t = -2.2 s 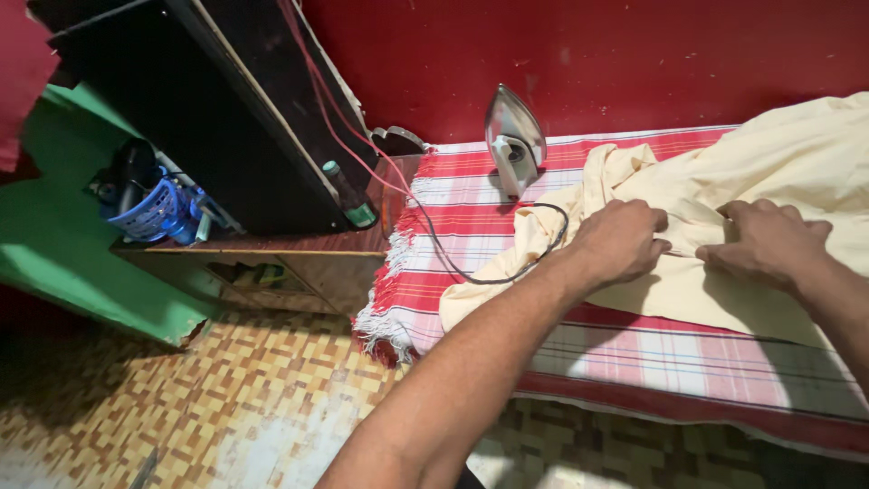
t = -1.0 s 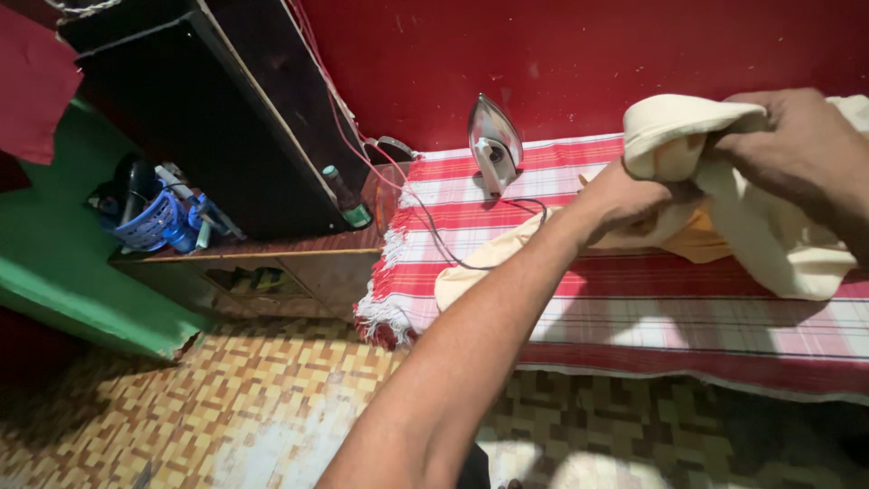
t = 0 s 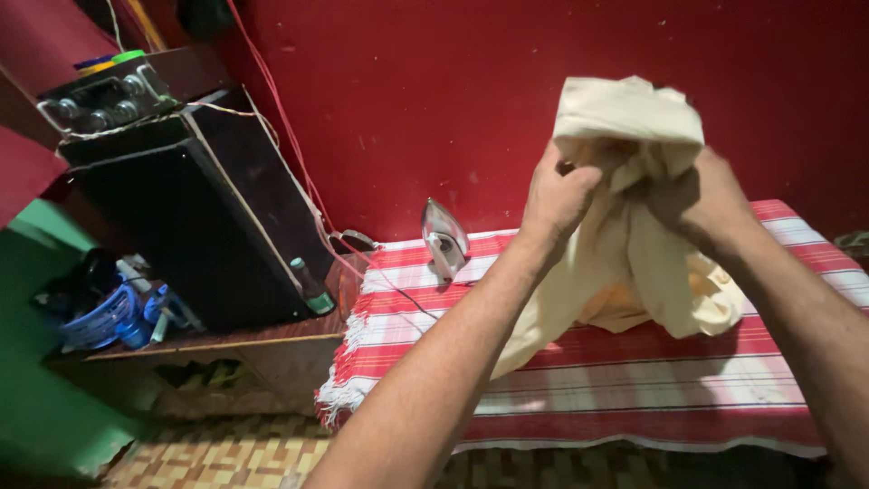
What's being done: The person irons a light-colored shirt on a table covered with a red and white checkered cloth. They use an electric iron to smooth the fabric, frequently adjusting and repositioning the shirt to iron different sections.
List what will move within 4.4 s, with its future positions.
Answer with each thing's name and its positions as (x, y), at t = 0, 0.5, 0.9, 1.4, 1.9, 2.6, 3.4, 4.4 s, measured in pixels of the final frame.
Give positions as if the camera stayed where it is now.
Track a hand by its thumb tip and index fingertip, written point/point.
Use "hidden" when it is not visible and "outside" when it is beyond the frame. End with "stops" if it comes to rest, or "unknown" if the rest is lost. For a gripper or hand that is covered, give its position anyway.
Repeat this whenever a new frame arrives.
pale yellow shirt: (631, 231) (662, 205) (658, 276) (659, 283) (647, 289) (635, 279) (680, 293) (666, 293)
left hand: (598, 170)/(592, 133) (633, 216)/(559, 188) (583, 258)/(561, 265) (592, 234)/(592, 218) (601, 251)/(594, 234) (551, 215)/(559, 208) (612, 281)/(623, 266) (567, 308)/(537, 276)
right hand: (626, 184)/(634, 155) (621, 163)/(631, 117) (666, 234)/(666, 188) (656, 215)/(642, 197) (636, 229)/(619, 223) (617, 211)/(615, 218) (691, 310)/(683, 276) (564, 293)/(580, 277)

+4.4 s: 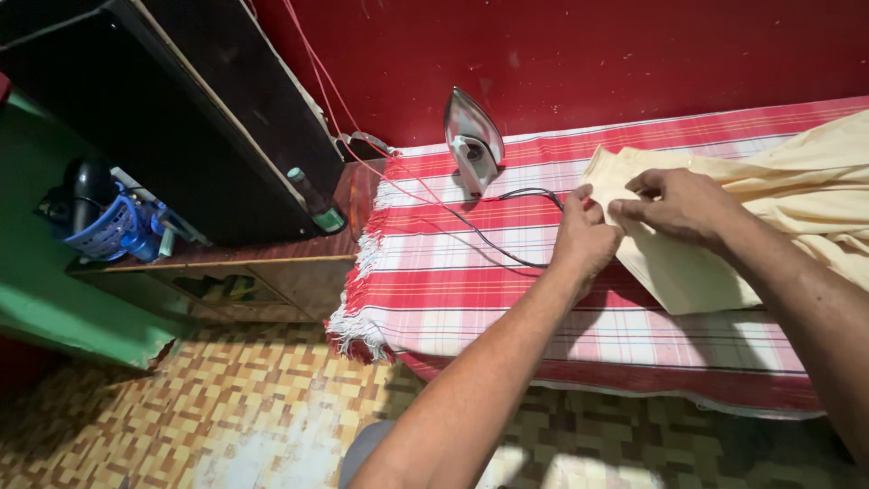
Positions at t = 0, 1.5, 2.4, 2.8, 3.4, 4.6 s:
pale yellow shirt: (760, 211) (802, 209) (756, 225) (755, 233) (729, 213) (706, 198)
left hand: (623, 228)/(587, 188) (626, 272)/(601, 221) (634, 295)/(619, 250) (682, 324)/(676, 293) (666, 326)/(666, 312) (624, 317)/(631, 301)
right hand: (621, 209)/(642, 190) (630, 251)/(642, 229) (697, 182)/(727, 155) (689, 184)/(697, 165) (706, 122)/(718, 118) (590, 187)/(609, 170)

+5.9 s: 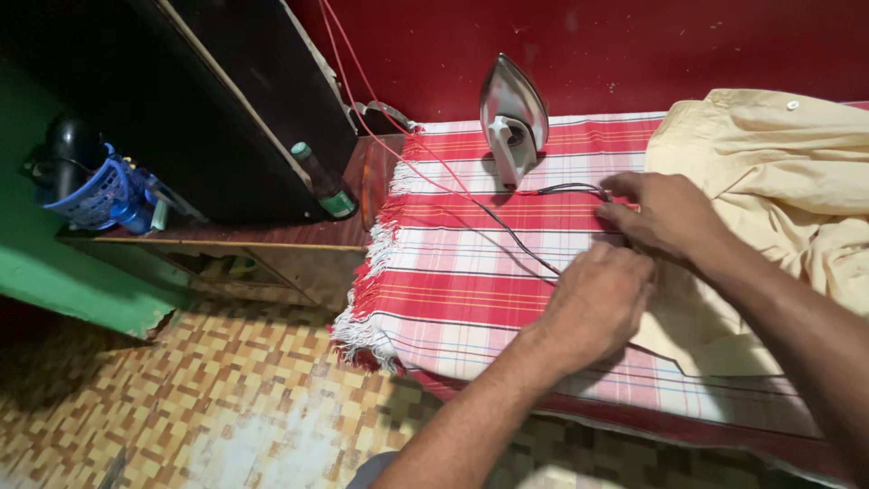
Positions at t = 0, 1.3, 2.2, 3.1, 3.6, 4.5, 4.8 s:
pale yellow shirt: (767, 217) (738, 249) stops
electric iron: (512, 122) (522, 106) (687, 125) (665, 214) (673, 189) (671, 183) (674, 168)
left hand: (645, 289)/(638, 287) (544, 241)/(544, 234) (594, 276)/(592, 254) (510, 248)/(523, 213) (661, 339)/(661, 321) (618, 257)/(622, 240) (610, 259)/(620, 241)
right hand: (603, 209)/(609, 186) (493, 135)/(508, 125) (694, 74)/(700, 86) (667, 159)/(671, 180) (667, 125)/(686, 161) (670, 120)/(693, 147) (671, 105)/(689, 135)

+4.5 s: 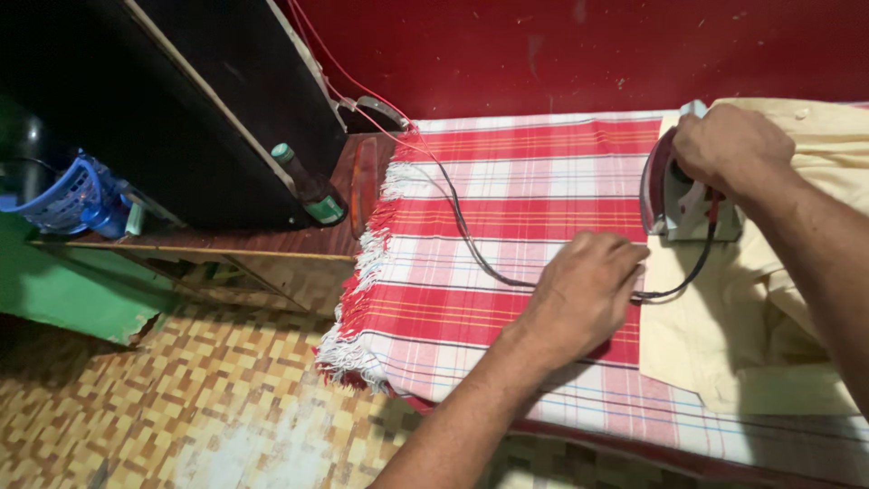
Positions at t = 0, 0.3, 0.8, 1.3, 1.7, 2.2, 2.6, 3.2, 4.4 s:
electric iron: (690, 181) (694, 164) (684, 203) (680, 266) (675, 295) (668, 317) (677, 279) (679, 198) (685, 243)
left hand: (641, 272)/(645, 252) (631, 273)/(642, 252) (631, 272)/(635, 251) (633, 277)/(636, 256) (641, 288)/(633, 264) (648, 283)/(643, 259) (639, 284)/(637, 252) (608, 264)/(630, 235) (607, 266)/(632, 231)
right hand: (694, 114)/(716, 143) (695, 97)/(712, 130) (689, 140)/(703, 169) (682, 203)/(699, 240) (672, 235)/(701, 264) (675, 260)/(707, 286) (687, 215)/(707, 239) (687, 129)/(701, 163) (685, 177)/(707, 211)

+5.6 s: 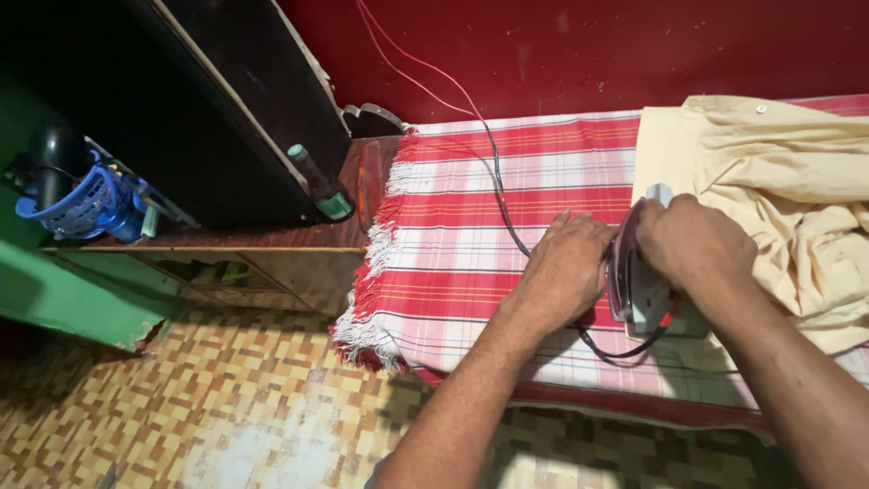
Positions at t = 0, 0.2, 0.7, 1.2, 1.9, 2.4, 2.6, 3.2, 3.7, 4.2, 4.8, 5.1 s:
pale yellow shirt: (767, 217) (767, 217) (767, 217) (767, 217) (767, 217) (767, 217) (738, 203) (726, 213) (738, 213) stops
electric iron: (654, 268) (652, 239) (625, 231) (590, 213) (549, 177) stops
left hand: (613, 253)/(618, 230) (604, 246)/(609, 218) (584, 214)/(590, 190) (567, 195)/(568, 173) (591, 196)/(591, 180) (658, 287)/(631, 282) (669, 294)/(631, 284) (674, 295)/(634, 264) (681, 305)/(679, 267) (680, 313)/(683, 294) (689, 319)/(686, 292) (698, 320)/(689, 307)
right hand: (657, 203)/(681, 226) (656, 182)/(673, 208) (614, 173)/(634, 199) (565, 158)/(579, 185) (547, 138)/(568, 159) (639, 165)/(659, 169) (645, 164)/(671, 161) (676, 134)/(679, 152) (653, 146)/(674, 157) (690, 147)/(703, 151) (679, 141)/(696, 147) (676, 145)/(711, 136)

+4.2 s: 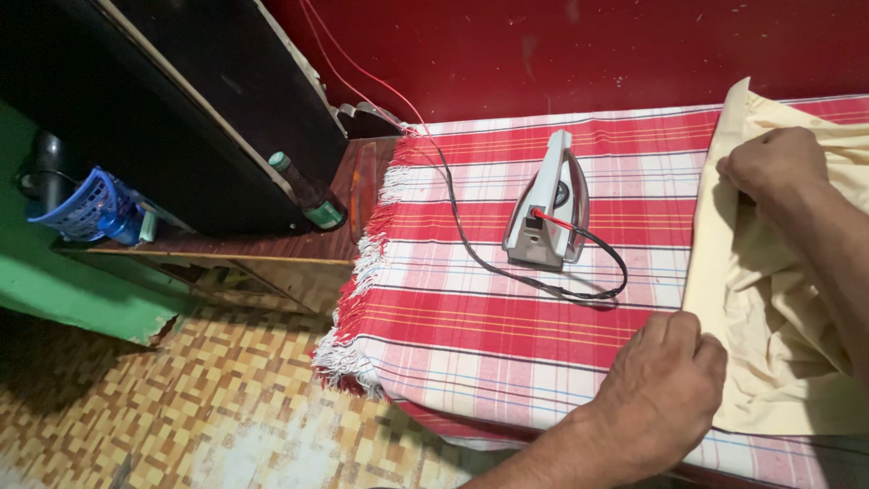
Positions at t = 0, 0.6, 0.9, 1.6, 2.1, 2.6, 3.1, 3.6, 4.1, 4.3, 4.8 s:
pale yellow shirt: (781, 272) (783, 275) (778, 273) (797, 271) (811, 262) (861, 264) (849, 265) outside outside outside (854, 281)
electric iron: (549, 206) (549, 206) (549, 206) (549, 206) (549, 206) (549, 206) (552, 212) (595, 203) (704, 201) (709, 194) (709, 154)
left hand: (698, 385)/(703, 360) (709, 391)/(706, 355) (720, 396)/(709, 376) (731, 337)/(714, 266) (713, 331)/(690, 230) (737, 389)/(715, 317) (735, 406)/(726, 358) (739, 424)/(752, 364) (729, 411)/(713, 402) (721, 408)/(703, 402) (713, 399)/(706, 394)
right hand: (721, 165)/(736, 169) (707, 157)/(728, 164) (704, 163)/(747, 154) (722, 188)/(730, 183) (690, 160)/(706, 122) (683, 242)/(702, 186) (538, 186)/(583, 197) (588, 160)/(596, 179) (698, 166)/(717, 190) (702, 160)/(718, 182) (703, 116)/(722, 139)

